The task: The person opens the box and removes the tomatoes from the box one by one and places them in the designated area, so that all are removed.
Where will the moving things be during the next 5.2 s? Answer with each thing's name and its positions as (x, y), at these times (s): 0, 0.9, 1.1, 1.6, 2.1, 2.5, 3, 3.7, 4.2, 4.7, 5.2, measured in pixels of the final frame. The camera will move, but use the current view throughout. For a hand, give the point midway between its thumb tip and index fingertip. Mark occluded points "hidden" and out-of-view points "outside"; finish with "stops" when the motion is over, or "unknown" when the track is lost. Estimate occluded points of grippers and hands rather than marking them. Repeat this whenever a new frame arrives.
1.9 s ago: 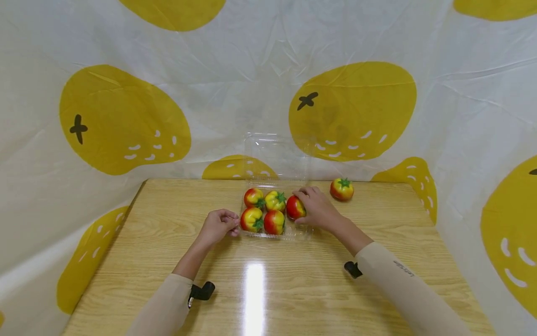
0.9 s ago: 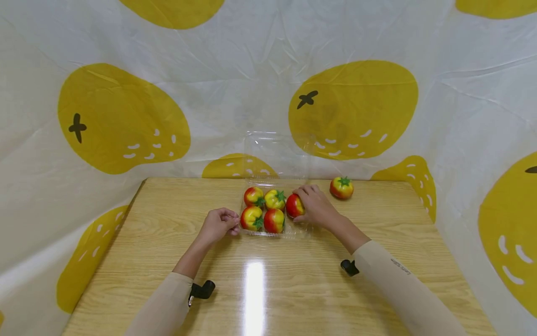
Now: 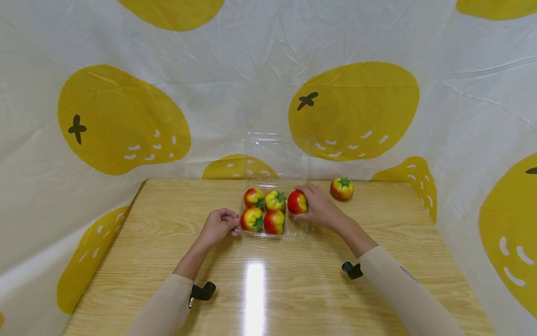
red and yellow tomato: (298, 203) (312, 201) (314, 204) (314, 207) (310, 207) (321, 205) (341, 204) (370, 193) (374, 191) (368, 191) (367, 191)
right hand: (301, 203) (312, 202) (314, 204) (315, 208) (311, 207) (322, 208) (343, 204) (374, 192) stops

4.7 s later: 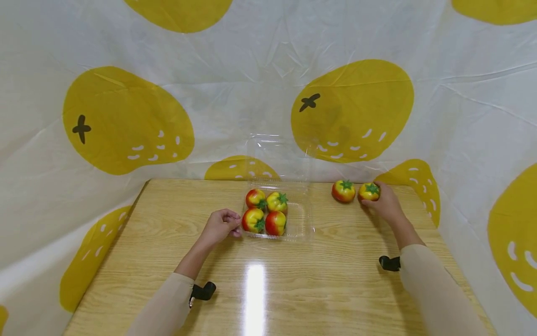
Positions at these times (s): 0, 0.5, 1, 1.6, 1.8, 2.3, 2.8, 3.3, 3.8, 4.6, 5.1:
right hand: (376, 192) (376, 191) (376, 191) (380, 191) (384, 188) (382, 187) (350, 198) (316, 209) (294, 217) (280, 223) (277, 223)

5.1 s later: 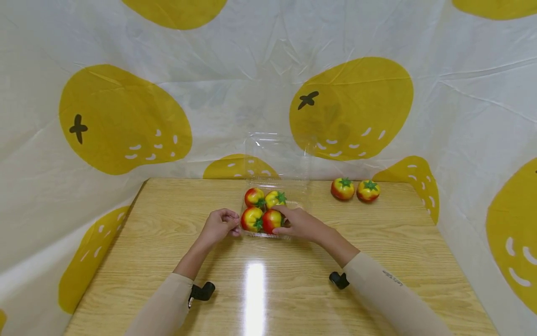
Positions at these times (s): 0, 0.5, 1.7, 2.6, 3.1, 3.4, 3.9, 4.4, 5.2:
red and yellow tomato: (273, 221) (273, 221) (275, 222) (295, 219) (317, 211) (334, 203) (364, 192) (395, 184) (398, 196)
right hand: (277, 221) (275, 222) (274, 220) (295, 219) (320, 211) (338, 203) (368, 190) (400, 179) (406, 192)

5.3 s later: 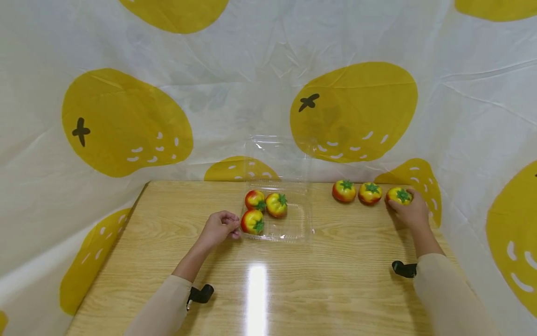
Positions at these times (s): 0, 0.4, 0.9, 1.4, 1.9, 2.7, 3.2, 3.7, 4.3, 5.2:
right hand: (407, 194) (406, 192) (403, 192) (406, 192) (407, 193) (418, 195) (419, 193) (390, 189) (337, 190) (289, 197)

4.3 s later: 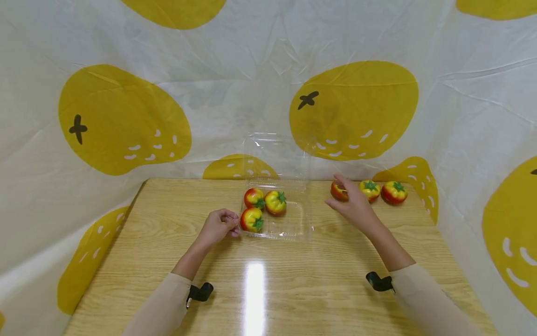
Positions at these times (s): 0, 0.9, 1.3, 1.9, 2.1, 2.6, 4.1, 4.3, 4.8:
red and yellow tomato: (275, 203) (275, 203) (276, 202) (275, 201) (275, 201) (274, 200) (314, 190) (324, 192) (343, 204)
right hand: (336, 188) (288, 195) (281, 198) (276, 199) (275, 200) (276, 199) (314, 189) (324, 191) (345, 202)

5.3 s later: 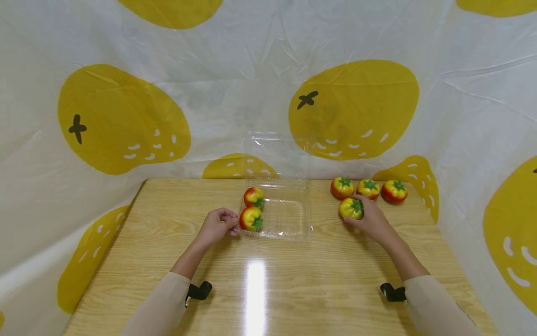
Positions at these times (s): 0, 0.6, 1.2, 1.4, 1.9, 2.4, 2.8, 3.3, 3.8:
right hand: (356, 207) (353, 207) (352, 207) (353, 207) (356, 207) (356, 202) (334, 198) (297, 205) (271, 215)

